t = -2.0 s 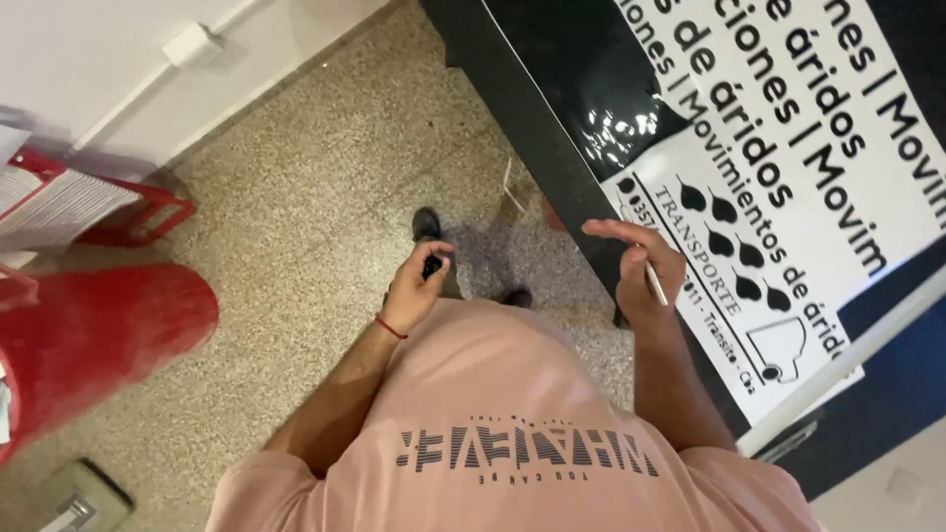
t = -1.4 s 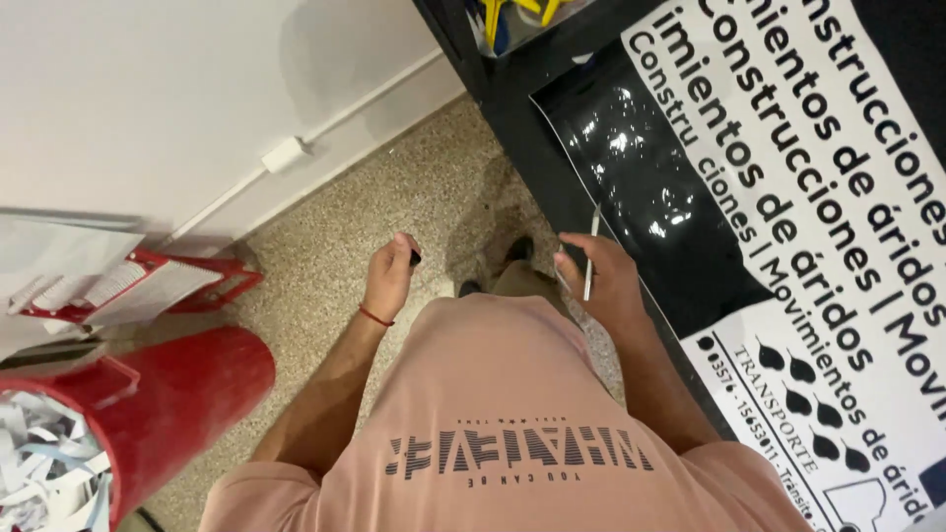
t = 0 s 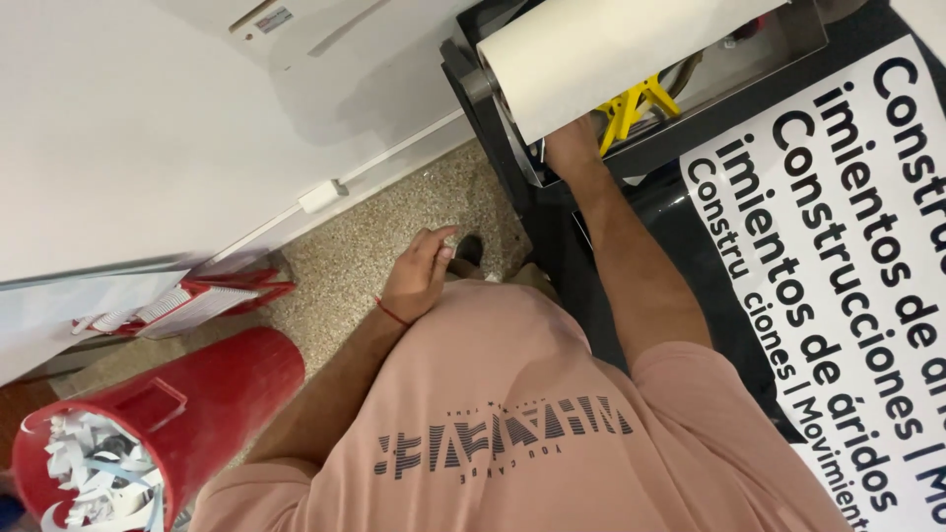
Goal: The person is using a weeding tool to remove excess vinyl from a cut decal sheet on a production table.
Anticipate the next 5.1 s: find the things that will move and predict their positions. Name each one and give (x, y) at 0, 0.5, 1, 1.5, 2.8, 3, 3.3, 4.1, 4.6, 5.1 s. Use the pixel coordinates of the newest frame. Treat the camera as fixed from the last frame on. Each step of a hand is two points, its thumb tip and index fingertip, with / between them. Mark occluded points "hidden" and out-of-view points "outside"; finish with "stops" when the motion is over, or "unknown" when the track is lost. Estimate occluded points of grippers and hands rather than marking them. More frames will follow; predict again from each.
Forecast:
silver craft knife: (606, 192) (623, 281) (595, 507) outside outside outside outside outside outside outside
crumpled black vinyl scrap: hidden hidden hidden hidden hidden hidden (643, 371) outside outside hidden
small stack of spare blades: hidden (577, 250) hidden hidden hidden hidden hidden outside outside outside
left hand: (447, 248)/(458, 228) (544, 273)/(553, 232) (579, 478)/(591, 470) (671, 426)/(676, 421) (631, 366)/(654, 355) (634, 372)/(647, 364) (644, 384)/(655, 370) outside outside outside
right hand: (539, 146)/(551, 136) (573, 263)/(613, 275) (570, 467)/(569, 506) outside outside outside outside outside outside outside

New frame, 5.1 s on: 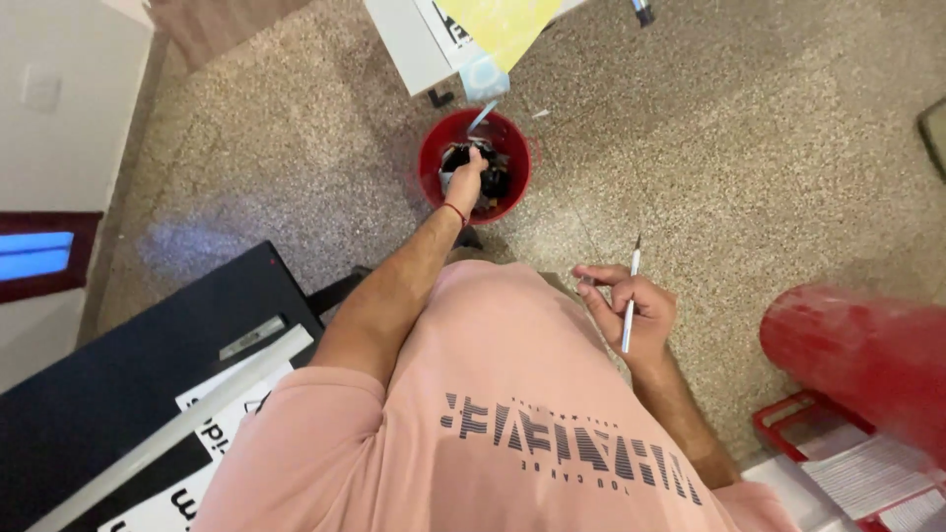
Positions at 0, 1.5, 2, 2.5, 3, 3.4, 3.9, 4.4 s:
silver craft knife: (631, 301) outside outside outside outside outside outside outside
small stack of spare blades: (587, 281) outside outside outside hidden hidden hidden hidden
small steel knife blade: (639, 241) hidden outside outside outside outside outside outside
left hand: (476, 144)/(489, 162) outside outside outside outside outside outside outside
right hand: (580, 289)/(615, 315) outside outside outside outside outside outside outside

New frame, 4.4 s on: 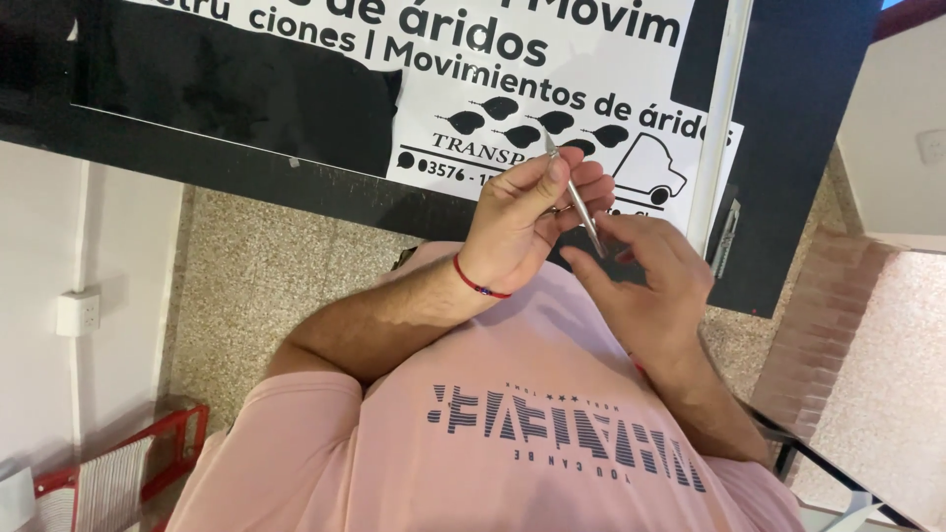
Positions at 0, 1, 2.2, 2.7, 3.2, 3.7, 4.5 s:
silver craft knife: (578, 204) (588, 269) (599, 239) (603, 227) (607, 253) (598, 249) (587, 195)
small steel knife blade: (547, 140) hidden (606, 179) (603, 167) hidden hidden hidden
left hand: (559, 163)/(582, 151) (614, 246)/(619, 235) (627, 207)/(631, 196) (626, 194)/(633, 186) (633, 219)/(641, 220) (625, 221)/(630, 215) (574, 153)/(606, 160)
right hand: (570, 241)/(599, 215) (603, 208)/(608, 207) (580, 281)/(594, 267) (582, 274)/(596, 253) (623, 188)/(623, 194) (627, 185)/(630, 192) (567, 218)/(573, 208)

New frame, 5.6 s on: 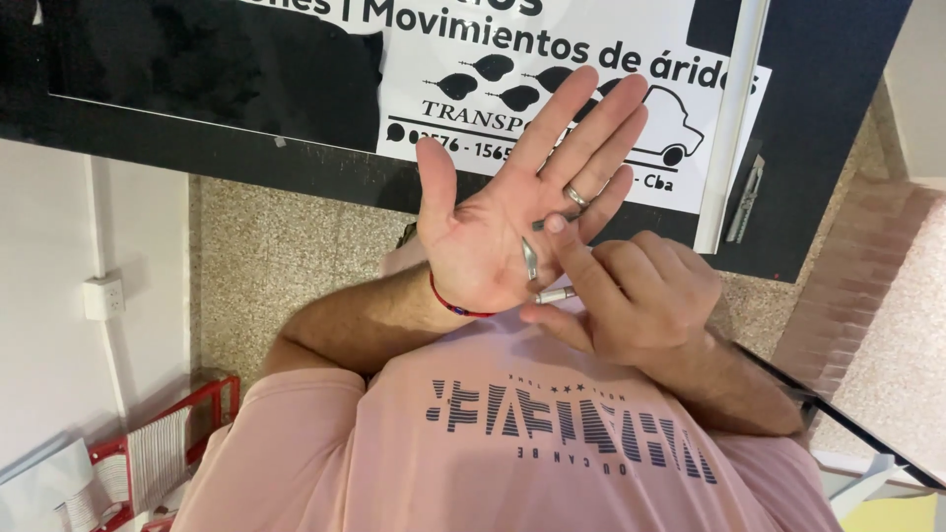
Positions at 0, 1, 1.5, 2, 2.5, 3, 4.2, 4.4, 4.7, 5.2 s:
silver craft knife: (568, 293) (599, 334) (618, 272) (615, 247) (654, 216) (686, 191) (648, 211) stops
small steel knife blade: hidden hidden hidden (544, 228) (571, 208) hidden hidden (630, 205) (630, 204) (630, 196)
left hand: (420, 143)/(590, 78) (402, 159)/(571, 82) (404, 168)/(575, 92) (420, 156)/(573, 84) (556, 203)/(596, 98) (568, 183)/(603, 104) (612, 185)/(628, 178) (623, 188)/(632, 178) stops
right hand: (522, 318)/(556, 224) (564, 292)/(573, 262) (558, 247)/(580, 220) (564, 228)/(575, 229) (589, 187)/(606, 198) (630, 167)/(662, 164) (642, 214)/(649, 198) (642, 219)/(644, 201) (648, 217)/(645, 197) (655, 212)/(648, 193)

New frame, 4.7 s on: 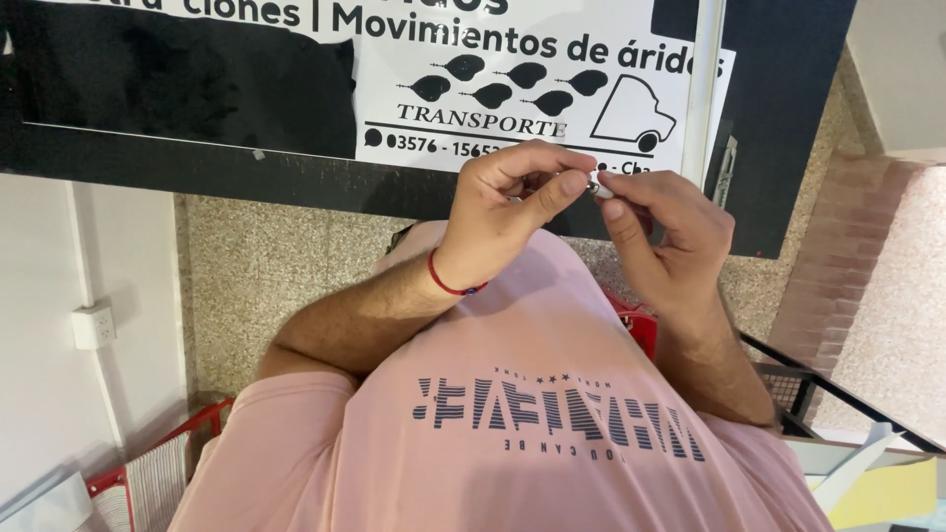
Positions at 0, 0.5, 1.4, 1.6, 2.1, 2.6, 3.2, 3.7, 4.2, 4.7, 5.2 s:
silver craft knife: (608, 194) (607, 186) (599, 185) (599, 184) (601, 187) (617, 194) (589, 184) (586, 188) (578, 183) (619, 165) (593, 152)
small steel knife blade: (588, 183) (589, 176) hidden hidden hidden (579, 151) (565, 131) (566, 132) (560, 127) (615, 103) (586, 129)
left hand: (584, 171)/(592, 160) (587, 167)/(593, 156) (576, 168)/(585, 160) (578, 168)/(588, 156) (579, 172)/(588, 154) (584, 188)/(580, 122) (579, 154)/(583, 159) (579, 159)/(588, 158) (572, 153)/(581, 144) (566, 137)/(586, 121) (461, 98)/(528, 81)
right hand: (608, 196)/(603, 176) (613, 190)/(605, 172) (598, 191)/(593, 174) (599, 188)/(593, 173) (597, 189)/(593, 174) (601, 192)/(604, 168) (593, 182)/(577, 191) (589, 187)/(564, 214) (580, 184)/(557, 211) (623, 173)/(589, 185) (589, 160)/(592, 164)

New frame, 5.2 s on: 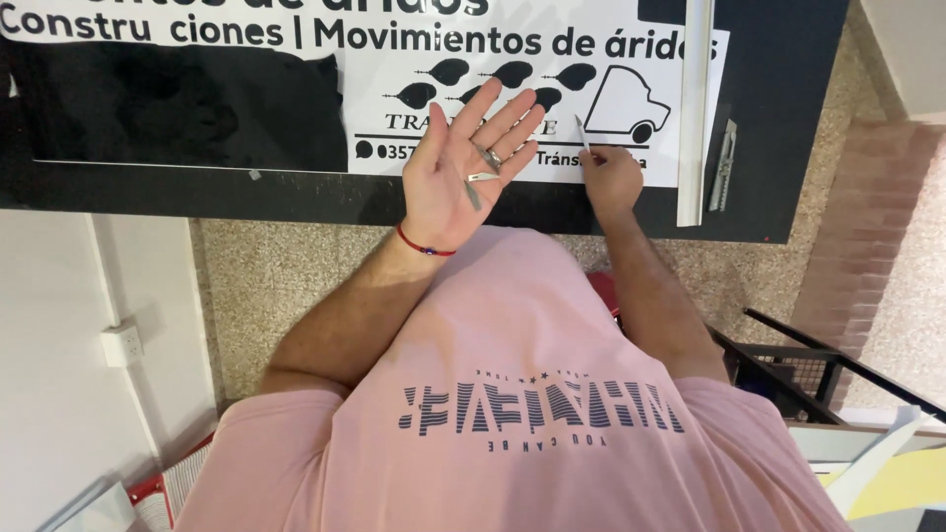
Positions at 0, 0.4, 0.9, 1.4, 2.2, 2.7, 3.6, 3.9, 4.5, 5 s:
small stack of spare blades: (483, 176) (480, 183) (467, 186) (479, 211) (466, 213) (470, 213) (468, 200) (480, 207) hidden hidden
small steel knife blade: (471, 197) (467, 204) (456, 209) (462, 209) (462, 217) (465, 217) (463, 202) (477, 205) hidden hidden
left hand: (432, 107)/(501, 83) (398, 115)/(492, 82) (366, 126)/(469, 69) (385, 116)/(496, 78) (365, 127)/(496, 80) (374, 125)/(508, 82) (356, 207)/(435, 67) (377, 216)/(445, 72) (537, 122)/(528, 111) (576, 133)/(567, 125)
right hand: (583, 151)/(588, 155) (549, 122)/(551, 119) (483, 180)/(497, 194) (499, 181)/(487, 196) (485, 188)/(495, 164) (498, 184)/(498, 189) (478, 222)/(485, 209) (487, 217)/(491, 224) (646, 219)/(657, 224) (669, 221)/(678, 221)

